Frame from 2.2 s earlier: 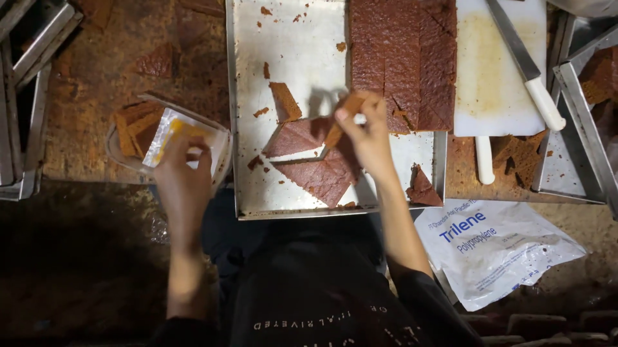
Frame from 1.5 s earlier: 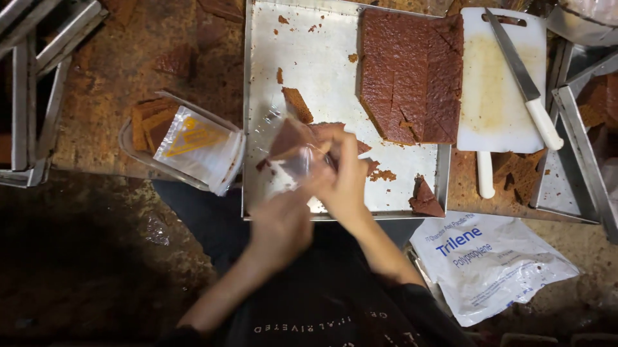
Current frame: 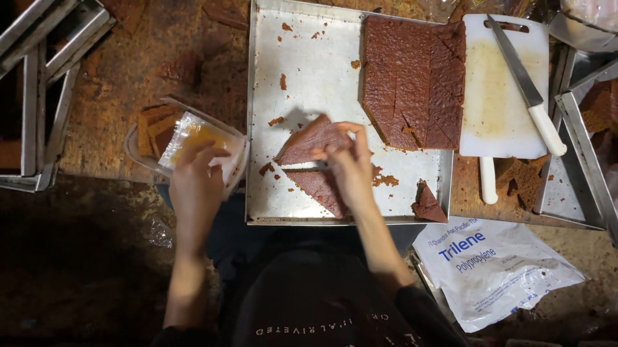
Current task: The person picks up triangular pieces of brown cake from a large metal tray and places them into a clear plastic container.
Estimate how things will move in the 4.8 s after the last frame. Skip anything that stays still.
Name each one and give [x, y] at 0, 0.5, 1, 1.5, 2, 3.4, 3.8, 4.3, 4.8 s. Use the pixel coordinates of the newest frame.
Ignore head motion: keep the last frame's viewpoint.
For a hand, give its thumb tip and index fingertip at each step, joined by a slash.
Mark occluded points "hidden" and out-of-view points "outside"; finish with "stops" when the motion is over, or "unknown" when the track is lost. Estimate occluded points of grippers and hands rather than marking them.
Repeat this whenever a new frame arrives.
triangular brown cake piece: [317, 138] [246, 161] [307, 164] hidden hidden hidden hidden hidden hidden
triangular brown cake piece: hidden [310, 147] [308, 146] [307, 146] [332, 134] [300, 152] [287, 165] [296, 151] hidden
clear plastic wrapper with yellow print: [201, 145] [194, 150] [304, 167] hidden hidden hidden hidden hidden hidden
clear plastic wrapper with yellow print: hidden hidden [198, 157] [199, 146] [198, 145] [259, 133] [256, 125] [285, 148] hidden
left hand: [216, 165]/[222, 156] [226, 168]/[229, 141] [293, 206]/[301, 187] [242, 151]/[214, 175] [218, 155]/[213, 168] [274, 168]/[276, 156] [276, 161]/[277, 127] [306, 186]/[324, 169] [237, 155]/[233, 156]
right hand: [324, 148]/[330, 129] [252, 176]/[256, 159] [313, 157]/[311, 140] [272, 171]/[284, 148] [328, 126]/[342, 114] [304, 160]/[319, 143] [289, 189]/[282, 171] [318, 169]/[329, 163] [363, 119]/[396, 89]

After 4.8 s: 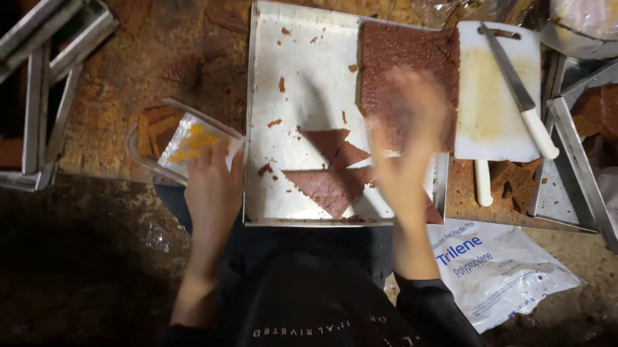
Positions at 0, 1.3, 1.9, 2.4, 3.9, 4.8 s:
triangular brown cake piece: [326, 141] [279, 139] hidden hidden hidden hidden
triangular brown cake piece: [313, 184] hidden hidden [313, 200] [290, 168] hidden
triangular brown cake piece: [351, 154] [351, 154] [351, 154] [351, 154] [351, 154] [331, 144]
clear plastic wrapper with yellow print: [198, 145] [271, 140] hidden hidden hidden hidden
clear plastic wrapper with yellow print: hidden [200, 150] [197, 149] [201, 147] [256, 110] hidden
left hand: [237, 157]/[233, 158] [294, 196]/[301, 187] [232, 160]/[229, 160] [234, 153]/[212, 178] [272, 156]/[281, 126] [242, 156]/[222, 172]
right hand: [359, 120]/[389, 90] [294, 163]/[298, 146] [291, 172]/[300, 134] [289, 217]/[300, 185] [307, 192]/[301, 177] [309, 158]/[320, 139]

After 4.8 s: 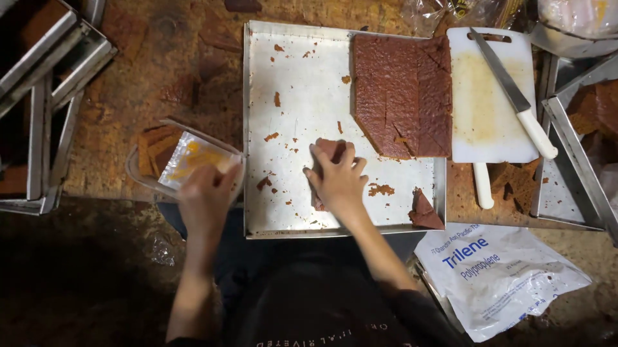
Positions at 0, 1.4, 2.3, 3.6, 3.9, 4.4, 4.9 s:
triangular brown cake piece: hidden [333, 171] [324, 176] [273, 175] [298, 187] hidden hidden
clear plastic wrapper with yellow print: hidden [199, 158] [202, 163] [248, 151] [300, 180] hidden hidden
left hand: [242, 166]/[223, 183] [242, 169]/[235, 165] [237, 179]/[229, 181] [268, 173]/[275, 144] [319, 232]/[335, 209] [238, 169]/[217, 188] [223, 186]/[212, 185]
right hand: [308, 166]/[318, 147] [390, 108]/[431, 81] [331, 165]/[339, 157] [284, 200]/[281, 184] [329, 189]/[313, 176] [304, 174]/[301, 162] [319, 156]/[332, 139]

